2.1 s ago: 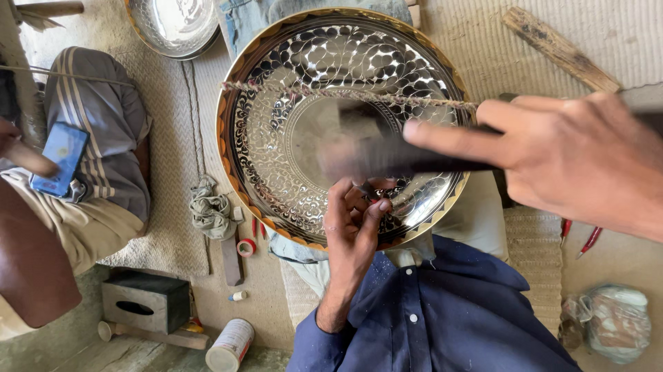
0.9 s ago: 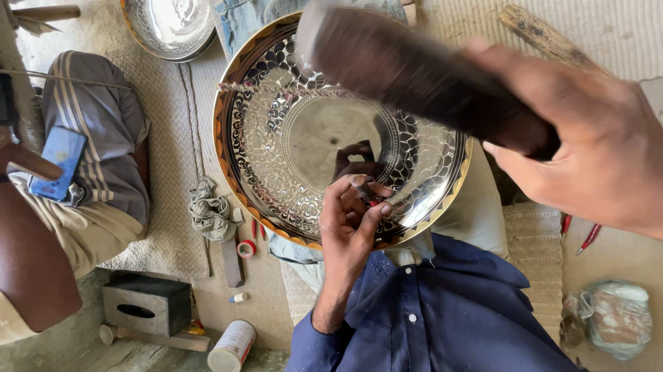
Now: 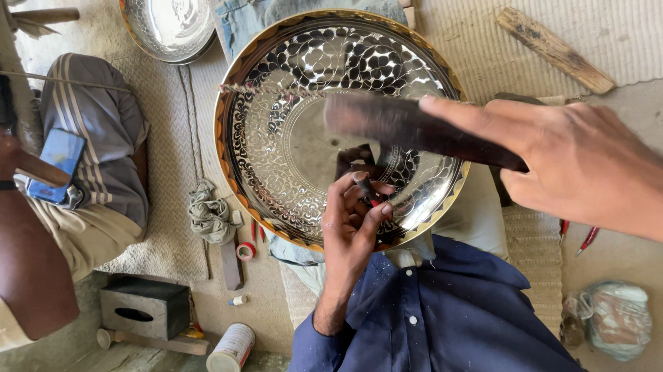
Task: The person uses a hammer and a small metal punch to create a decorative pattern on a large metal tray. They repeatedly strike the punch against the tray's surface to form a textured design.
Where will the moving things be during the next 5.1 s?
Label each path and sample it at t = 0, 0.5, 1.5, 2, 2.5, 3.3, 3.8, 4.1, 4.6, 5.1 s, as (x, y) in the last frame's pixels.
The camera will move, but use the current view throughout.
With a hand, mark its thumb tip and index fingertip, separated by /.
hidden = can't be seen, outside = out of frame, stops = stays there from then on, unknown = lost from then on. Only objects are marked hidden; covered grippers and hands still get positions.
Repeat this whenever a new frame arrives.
dark wooden mallet bar: (445, 130) (453, 152) (456, 147) (454, 158) (537, 168) (473, 118) (435, 164) (414, 124) (430, 156) (422, 137)
small metal punch with red band: (368, 190) (370, 194) (368, 194) (354, 195) (331, 197) (346, 197) (346, 197) (344, 196) (344, 193) (345, 190)
left hand: (384, 206)/(363, 175) (384, 206)/(365, 177) (381, 205)/(365, 176) (372, 204)/(348, 178) (352, 204)/(313, 180) (362, 205)/(337, 185) (358, 201)/(339, 191) (358, 202)/(337, 185) (357, 197)/(329, 182) (359, 199)/(335, 180)
right hand: (509, 167)/(428, 117) (508, 164)/(436, 121) (510, 158)/(429, 118) (519, 167)/(440, 133) (474, 205)/(506, 184) (483, 187)/(526, 106) (501, 162)/(411, 149) (488, 146)/(442, 95) (484, 155)/(401, 141) (486, 159)/(413, 125)

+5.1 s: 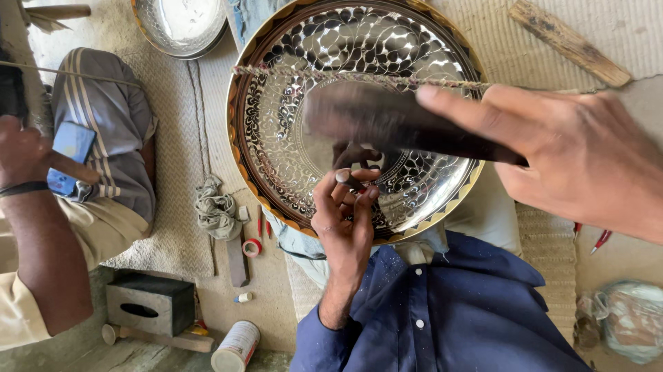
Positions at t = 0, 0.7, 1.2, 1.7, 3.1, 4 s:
dark wooden mallet bar: (435, 126) (439, 142) (428, 114) (440, 127) (475, 79) (451, 107)
small metal punch with red band: (354, 183) (354, 184) (354, 182) (342, 178) (373, 171) (372, 168)
left hand: (368, 192)/(345, 172) (368, 192)/(345, 170) (366, 190)/(345, 167) (360, 185)/(329, 162) (383, 178)/(365, 155) (376, 175)/(366, 153)
right hand: (500, 149)/(426, 112) (504, 138)/(420, 118) (500, 138)/(419, 109) (498, 139)/(441, 105) (519, 117)/(496, 67) (523, 141)/(462, 91)

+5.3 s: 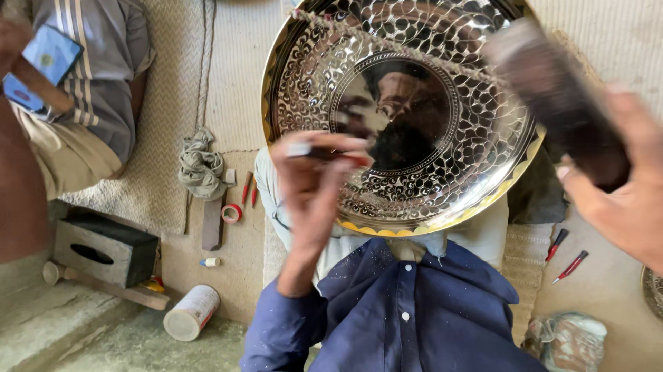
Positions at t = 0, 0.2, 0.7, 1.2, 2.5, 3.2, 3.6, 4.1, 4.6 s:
dark wooden mallet bar: (565, 109) (618, 153) hidden hidden (537, 215) (514, 141) (520, 167) (545, 220) (512, 160)
small metal punch with red band: (329, 154) (192, 198) hidden hidden (170, 165) outside outside (277, 134) (286, 160)
large patterned metal tray with gold rim: (399, 112) (399, 112) (399, 112) (399, 112) (399, 112) (349, 89) (334, 95) stops
left hand: (344, 158)/(317, 135) (215, 191)/(178, 193) (289, 283)/(279, 269) (312, 269)/(300, 258) (189, 167)/(158, 148) outside outside (290, 149)/(280, 113) (278, 154)/(273, 139)
right hand: (569, 172)/(590, 132) (564, 182)/(608, 162) (461, 239)/(504, 202) (473, 235)/(518, 197) (501, 225)/(524, 185) (450, 169)/(490, 152) (451, 192)/(494, 180) (470, 203)/(488, 203) (439, 181)/(474, 170)

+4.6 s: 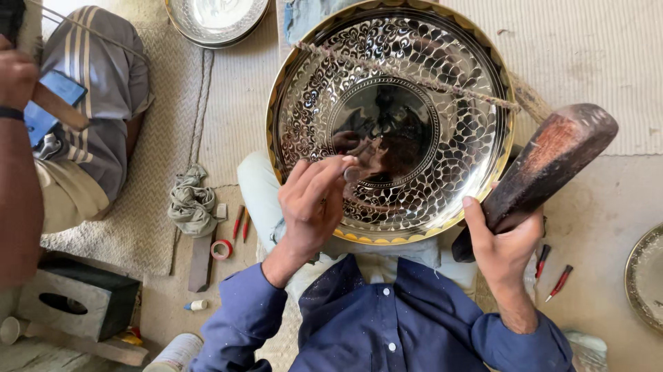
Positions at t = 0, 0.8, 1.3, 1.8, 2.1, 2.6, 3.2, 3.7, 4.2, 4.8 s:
dark wooden mallet bar: (536, 178) (585, 212) (555, 203) (487, 191) (524, 184) (489, 190) (490, 190) (574, 161) (591, 216) (477, 186)
small metal punch with red band: (350, 176) (410, 176) (415, 179) (414, 180) (420, 179) (414, 180) (414, 179) (414, 165) (411, 178) (405, 178)
left hand: (339, 172)/(345, 156) (403, 190)/(422, 160) (408, 195)/(428, 166) (407, 193)/(427, 165) (406, 193)/(427, 163) (405, 194)/(425, 172) (406, 196)/(423, 170) (407, 180)/(423, 145) (399, 192)/(419, 166) (402, 191)/(415, 170)
right hand: (471, 198)/(500, 188) (508, 245)/(544, 230) (523, 239)/(597, 210) (511, 223)/(530, 173) (513, 223)/(551, 171) (516, 218)/(535, 166) (522, 222)/(534, 162) (521, 214)/(559, 175) (535, 204)/(584, 178) (508, 215)/(516, 165)

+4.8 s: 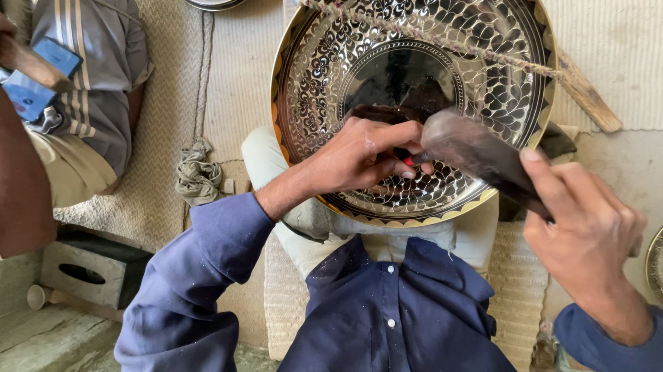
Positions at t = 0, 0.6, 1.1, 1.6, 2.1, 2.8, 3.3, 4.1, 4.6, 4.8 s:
dark wooden mallet bar: (497, 167) (504, 168) (539, 155) (506, 164) (537, 154) (496, 169) (500, 162) (518, 156) (496, 165) (490, 170)
left hand: (415, 172)/(431, 150) (414, 175)/(418, 151) (413, 175)/(441, 146) (414, 176)/(436, 149) (408, 166)/(437, 139) (394, 167)/(421, 138) (392, 166)/(420, 142) (398, 175)/(426, 148) (387, 169)/(419, 149) (391, 170)/(418, 152)
right hand: (530, 198)/(545, 144) (537, 200)/(552, 143) (532, 203)/(577, 133) (540, 204)/(560, 142) (545, 201)/(554, 140) (539, 206)/(546, 178) (525, 204)/(547, 142) (519, 202)/(549, 138) (528, 201)/(533, 140) (534, 198)/(543, 145)

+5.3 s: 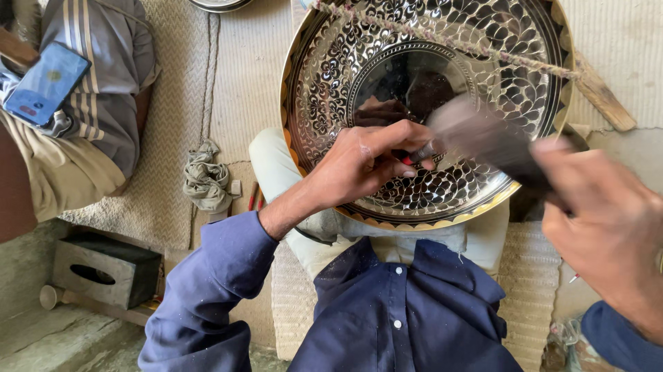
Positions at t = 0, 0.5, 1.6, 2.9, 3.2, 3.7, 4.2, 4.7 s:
dark wooden mallet bar: (508, 153) (617, 134) (540, 135) (543, 132) (536, 182) (537, 189) (546, 140) (490, 175)
small metal punch with red band: (421, 154) (408, 161) (411, 157) (405, 155) (384, 144) (391, 162) (399, 165) (401, 168)
left hand: (401, 166)/(426, 136) (400, 179)/(418, 147) (399, 177)/(419, 141) (390, 174)/(409, 141) (394, 170)/(388, 130) (394, 181)/(392, 149) (395, 182)/(405, 149) (395, 183)/(411, 146)
right hand: (549, 193)/(547, 136) (560, 191)/(580, 174) (540, 195)/(557, 134) (547, 184)/(554, 128) (510, 209)/(566, 177) (504, 228)/(556, 187) (532, 199)/(554, 155) (538, 202)/(507, 155)

